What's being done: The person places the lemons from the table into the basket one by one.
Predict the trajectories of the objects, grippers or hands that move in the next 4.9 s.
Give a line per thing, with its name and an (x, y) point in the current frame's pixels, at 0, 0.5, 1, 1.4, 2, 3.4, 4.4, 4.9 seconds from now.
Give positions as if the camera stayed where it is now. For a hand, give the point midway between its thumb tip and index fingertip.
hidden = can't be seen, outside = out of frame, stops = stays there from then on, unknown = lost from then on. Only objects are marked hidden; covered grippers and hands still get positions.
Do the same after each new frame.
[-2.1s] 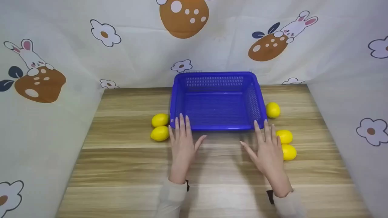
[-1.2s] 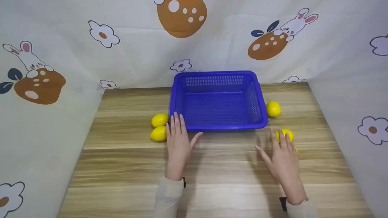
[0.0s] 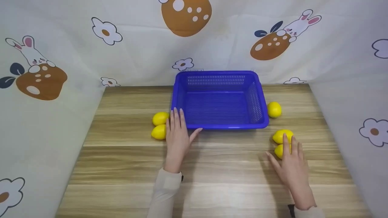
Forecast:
yellow lemon: (284, 151) (284, 151) (284, 151) (284, 151) (284, 151) (286, 149) (284, 145) (281, 141)
right hand: (275, 145) (280, 147) (283, 150) (284, 150) (281, 149) (283, 149) (283, 145) (278, 139)

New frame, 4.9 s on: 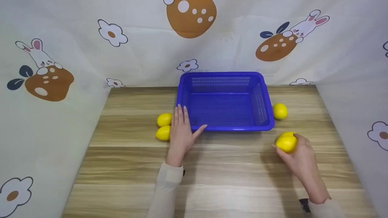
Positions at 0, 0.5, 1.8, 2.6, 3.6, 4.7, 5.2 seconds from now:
yellow lemon: (287, 144) (281, 137) (267, 126) (265, 119) (256, 112) (246, 109) (244, 109)
right hand: (284, 142) (277, 135) (263, 124) (260, 117) (252, 110) (242, 108) (240, 110)

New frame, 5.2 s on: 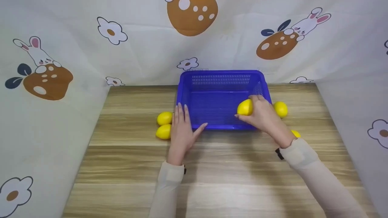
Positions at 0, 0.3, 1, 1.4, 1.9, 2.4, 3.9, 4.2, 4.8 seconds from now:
yellow lemon: (246, 108) (247, 105) (212, 119) stops
right hand: (241, 108) (242, 106) (240, 102) (243, 104) (244, 107) (246, 113) (274, 129) (276, 129) (279, 131)

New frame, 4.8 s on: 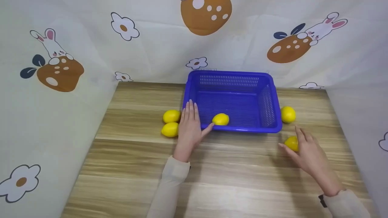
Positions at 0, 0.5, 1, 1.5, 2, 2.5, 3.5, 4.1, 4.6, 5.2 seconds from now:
yellow lemon: (294, 143) (294, 143) (294, 143) (294, 143) (293, 142) (293, 142) (292, 142) (295, 138) (294, 135) (296, 127)
right hand: (286, 136) (289, 138) (289, 140) (288, 140) (286, 142) (287, 145) (286, 143) (289, 139) (289, 135) (291, 127)

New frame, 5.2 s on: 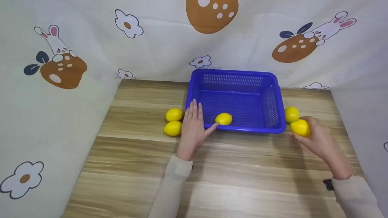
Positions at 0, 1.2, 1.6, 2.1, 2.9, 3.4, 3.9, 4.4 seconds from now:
yellow lemon: (301, 128) (296, 115) (295, 110) (291, 105) (281, 103) (275, 99) (269, 93) (264, 93)
right hand: (295, 128) (288, 115) (287, 111) (282, 107) (273, 105) (268, 103) (262, 98) (258, 96)

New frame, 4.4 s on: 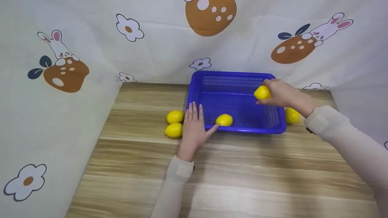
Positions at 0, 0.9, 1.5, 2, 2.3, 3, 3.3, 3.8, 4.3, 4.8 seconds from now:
yellow lemon: (264, 93) (258, 102) stops
right hand: (258, 97) (253, 90) (261, 90) (271, 93) (276, 94) (285, 97) (288, 98) (294, 100) (294, 106) (291, 110)

